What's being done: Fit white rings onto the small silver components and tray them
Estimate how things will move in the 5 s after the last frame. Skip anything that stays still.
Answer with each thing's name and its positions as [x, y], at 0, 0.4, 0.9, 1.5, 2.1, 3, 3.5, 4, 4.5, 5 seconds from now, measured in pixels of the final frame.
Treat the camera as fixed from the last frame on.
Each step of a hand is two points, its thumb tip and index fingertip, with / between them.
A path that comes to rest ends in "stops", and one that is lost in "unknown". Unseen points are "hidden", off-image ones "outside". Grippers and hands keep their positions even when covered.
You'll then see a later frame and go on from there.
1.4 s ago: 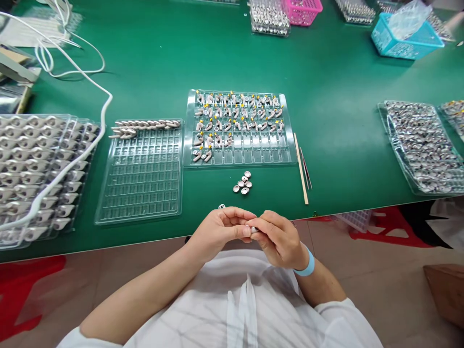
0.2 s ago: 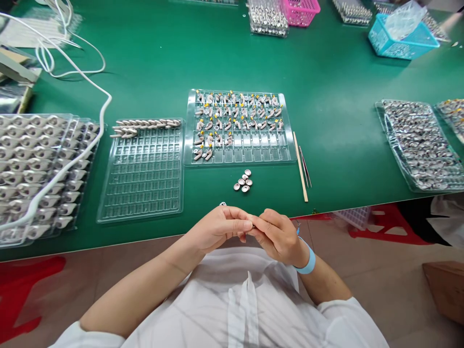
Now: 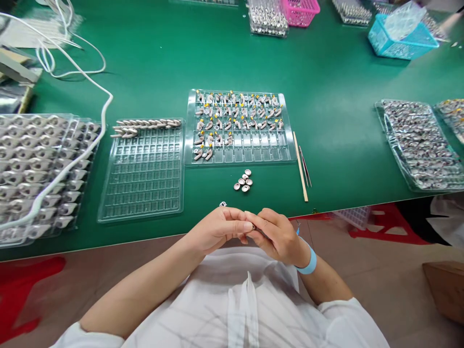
silver earbud-shaped component: [254, 227] [254, 231] [255, 226] [262, 231] [258, 226] [266, 217] [264, 225] [264, 231] stops
left hand: [254, 227]/[255, 228] [255, 227]/[258, 229] [255, 231]/[255, 203] [262, 241]/[265, 218] [259, 241]/[261, 221] [258, 224]/[252, 220] [257, 228]/[246, 225] [255, 233]/[254, 236] [259, 232]/[253, 239] [258, 235]/[254, 240]
right hand: [254, 233]/[245, 213] [254, 234]/[245, 216] [256, 232]/[248, 218] [260, 236]/[252, 232] [257, 234]/[251, 237] [263, 230]/[255, 210] [258, 235]/[252, 218] [259, 241]/[250, 225] [260, 239]/[250, 224] [258, 244]/[253, 224]

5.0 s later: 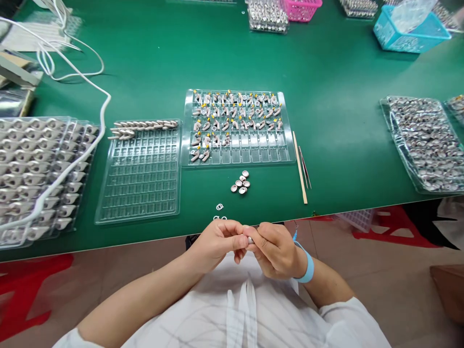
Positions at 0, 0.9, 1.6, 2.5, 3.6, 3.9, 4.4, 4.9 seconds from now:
silver earbud-shaped component: [250, 240] [168, 179] [130, 135] hidden [131, 134] stops
silver earbud-shaped component with yellow tab: [205, 157] [205, 157] [205, 157] [203, 154] [237, 194] [250, 210] [256, 211] [250, 220]
left hand: [252, 240]/[249, 245] [173, 182]/[180, 176] [132, 136]/[137, 139] [206, 155]/[202, 157] [233, 197]/[238, 197] [245, 213]/[250, 211] [249, 215]/[255, 210] [245, 218]/[248, 224]
right hand: [253, 249]/[246, 229] [252, 214]/[240, 205] [253, 208]/[242, 200] [253, 207]/[244, 200] [258, 209]/[257, 179] [252, 216]/[244, 204] [260, 217]/[256, 218] [259, 222]/[256, 226]

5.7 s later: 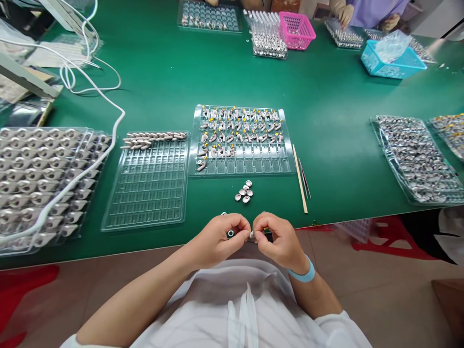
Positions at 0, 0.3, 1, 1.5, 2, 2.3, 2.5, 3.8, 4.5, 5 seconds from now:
silver earbud-shaped component with yellow tab: [252, 235] [250, 236] [251, 227] [252, 230] [251, 230] [249, 232] [249, 234] [257, 224] [257, 224] [255, 221]
round silver cap: [238, 197] [238, 197] [238, 197] [238, 197] [238, 197] [238, 197] [238, 197] [244, 208] [248, 225] [249, 225]
left hand: [247, 232]/[247, 241] [246, 234]/[245, 240] [247, 226]/[248, 233] [247, 229]/[252, 233] [244, 229]/[246, 235] [243, 229]/[243, 238] [244, 230]/[244, 238] [241, 214]/[244, 209] [251, 231]/[250, 226] [249, 227]/[250, 224]
right hand: [258, 234]/[258, 237] [255, 234]/[256, 240] [256, 231]/[256, 234] [259, 230]/[258, 233] [257, 231]/[257, 236] [256, 232]/[256, 238] [253, 232]/[254, 238] [263, 228]/[261, 232] [264, 226]/[262, 230] [258, 226]/[258, 231]

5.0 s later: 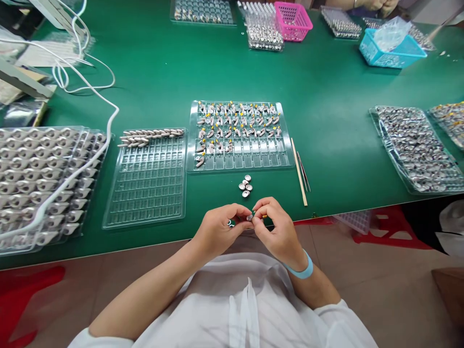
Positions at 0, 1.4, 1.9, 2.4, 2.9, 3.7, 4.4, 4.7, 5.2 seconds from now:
silver earbud-shaped component with yellow tab: [254, 215] [258, 214] [256, 215] [256, 212] [256, 213] [259, 219] [259, 220] [260, 223] [255, 220]
round silver cap: [249, 218] [249, 214] [249, 216] [250, 213] [249, 215] [253, 220] [255, 231] [257, 219] [253, 217]
left hand: [249, 221]/[250, 218] [254, 217]/[251, 214] [252, 219]/[251, 215] [253, 216]/[254, 214] [252, 217]/[253, 216] [255, 222]/[257, 217] [258, 222]/[254, 218] [260, 225]/[261, 217] [256, 220]/[254, 218]
right hand: [258, 219]/[258, 224] [258, 220]/[254, 207] [258, 221]/[254, 211] [259, 218]/[252, 208] [258, 219]/[257, 212] [264, 223]/[261, 216] [264, 224]/[261, 219] [264, 223]/[262, 220] [261, 222]/[259, 218]

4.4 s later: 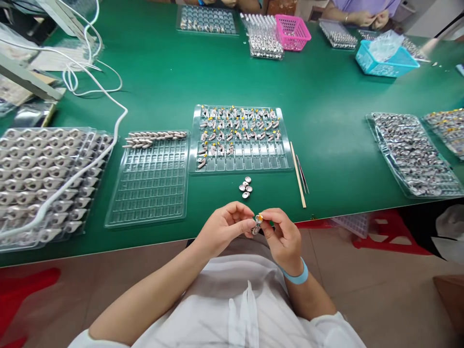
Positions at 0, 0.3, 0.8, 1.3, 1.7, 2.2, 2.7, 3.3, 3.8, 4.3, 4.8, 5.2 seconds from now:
round silver cap: [254, 230] [256, 219] [252, 217] [253, 215] [255, 214] [257, 217] hidden hidden hidden hidden hidden hidden

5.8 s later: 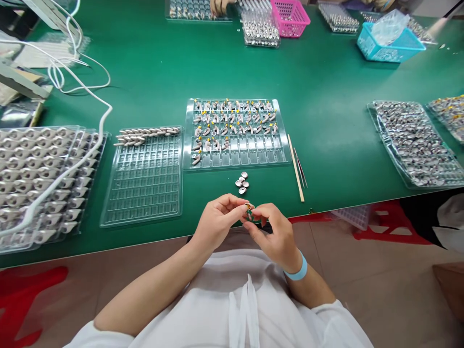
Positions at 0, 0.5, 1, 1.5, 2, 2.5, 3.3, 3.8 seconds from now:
left hand: [250, 206]/[248, 207] [252, 207]/[253, 202] [254, 210]/[255, 207] [253, 208]/[255, 207] [256, 215]/[258, 216] stops
right hand: [250, 225]/[253, 217] [256, 220]/[255, 216] [257, 217]/[258, 212] [260, 214]/[259, 212] [262, 216]/[253, 212] [261, 211]/[256, 208] [257, 212]/[255, 208] [258, 216]/[253, 214]

